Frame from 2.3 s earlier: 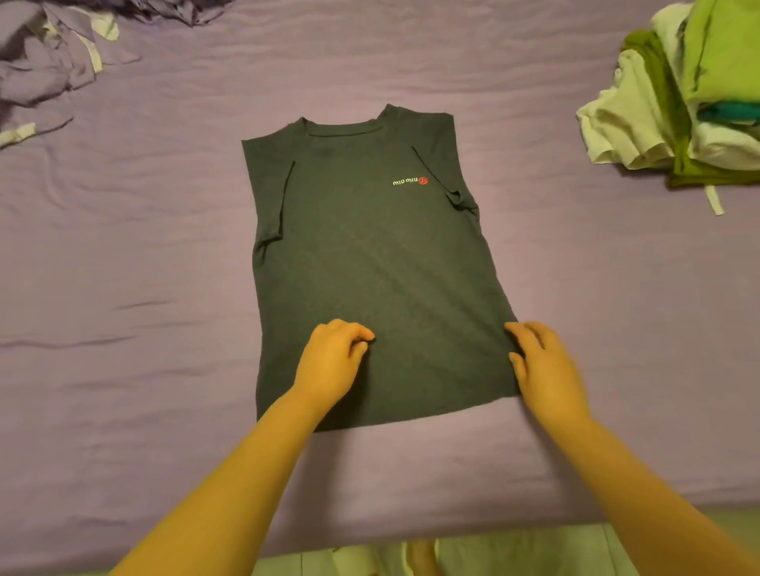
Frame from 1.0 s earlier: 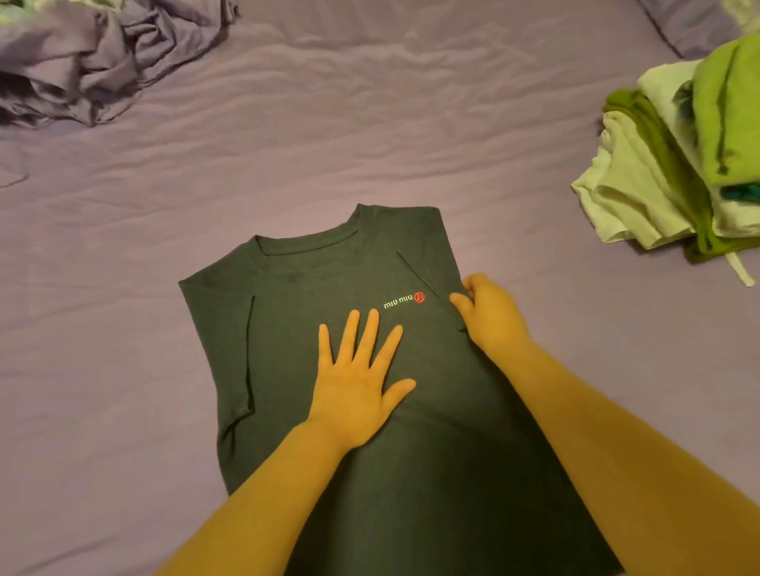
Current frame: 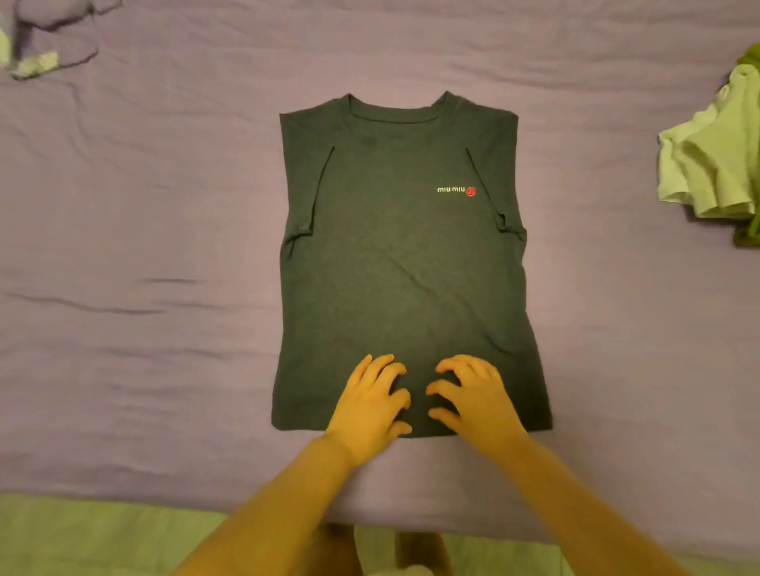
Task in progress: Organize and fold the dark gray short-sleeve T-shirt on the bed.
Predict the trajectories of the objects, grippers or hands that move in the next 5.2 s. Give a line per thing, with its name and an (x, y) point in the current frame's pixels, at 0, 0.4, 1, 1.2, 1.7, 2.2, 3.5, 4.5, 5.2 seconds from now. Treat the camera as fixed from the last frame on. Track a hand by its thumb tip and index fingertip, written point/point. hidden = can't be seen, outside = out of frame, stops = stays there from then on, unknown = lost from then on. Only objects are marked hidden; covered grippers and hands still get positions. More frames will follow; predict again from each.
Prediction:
dark gray T-shirt: (406, 271) (406, 267) (405, 222) (408, 206) (409, 208) (414, 210) (362, 200) (353, 197) (660, 141)
left hand: (400, 444)/(395, 418) (385, 417)/(383, 403) (294, 187)/(300, 187) (300, 127)/(291, 129) (301, 113)/(289, 90) (428, 164)/(427, 125) (389, 171)/(348, 134) (307, 150)/(308, 160) outside
right hand: (438, 434)/(434, 406) (442, 432)/(440, 414) (479, 172)/(476, 166) (482, 124)/(485, 120) (464, 107)/(472, 93) (498, 133)/(505, 125) (363, 96)/(374, 89) (374, 160)/(375, 166) outside

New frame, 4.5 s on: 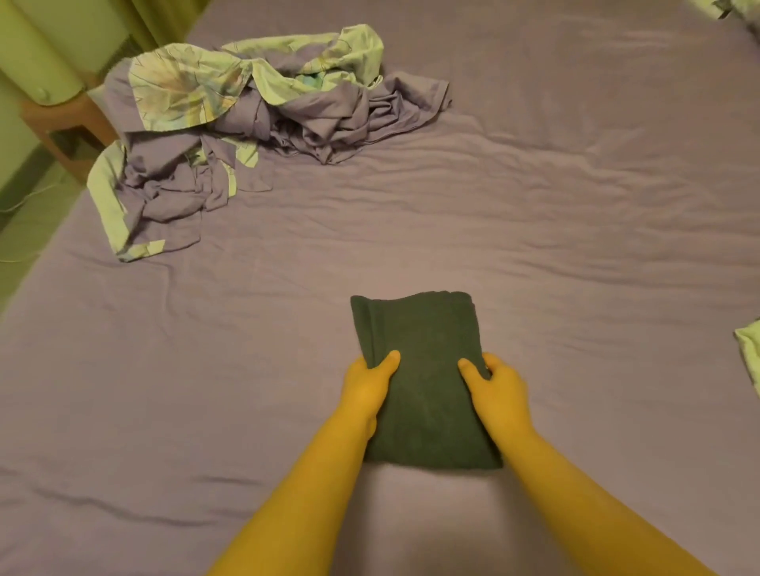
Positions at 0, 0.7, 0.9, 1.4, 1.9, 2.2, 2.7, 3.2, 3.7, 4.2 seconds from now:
dark gray T-shirt: (425, 380) outside outside outside outside outside outside outside outside outside
stack of folded green and white clothes: (750, 350) (750, 350) (750, 350) (750, 350) (750, 350) (750, 350) (681, 458) (681, 464) (700, 476) outside
left hand: (397, 350)/(392, 353) outside outside outside outside outside outside/(751, 308) outside/(732, 320) outside outside
right hand: (462, 359)/(461, 363) outside outside outside outside outside outside outside outside outside

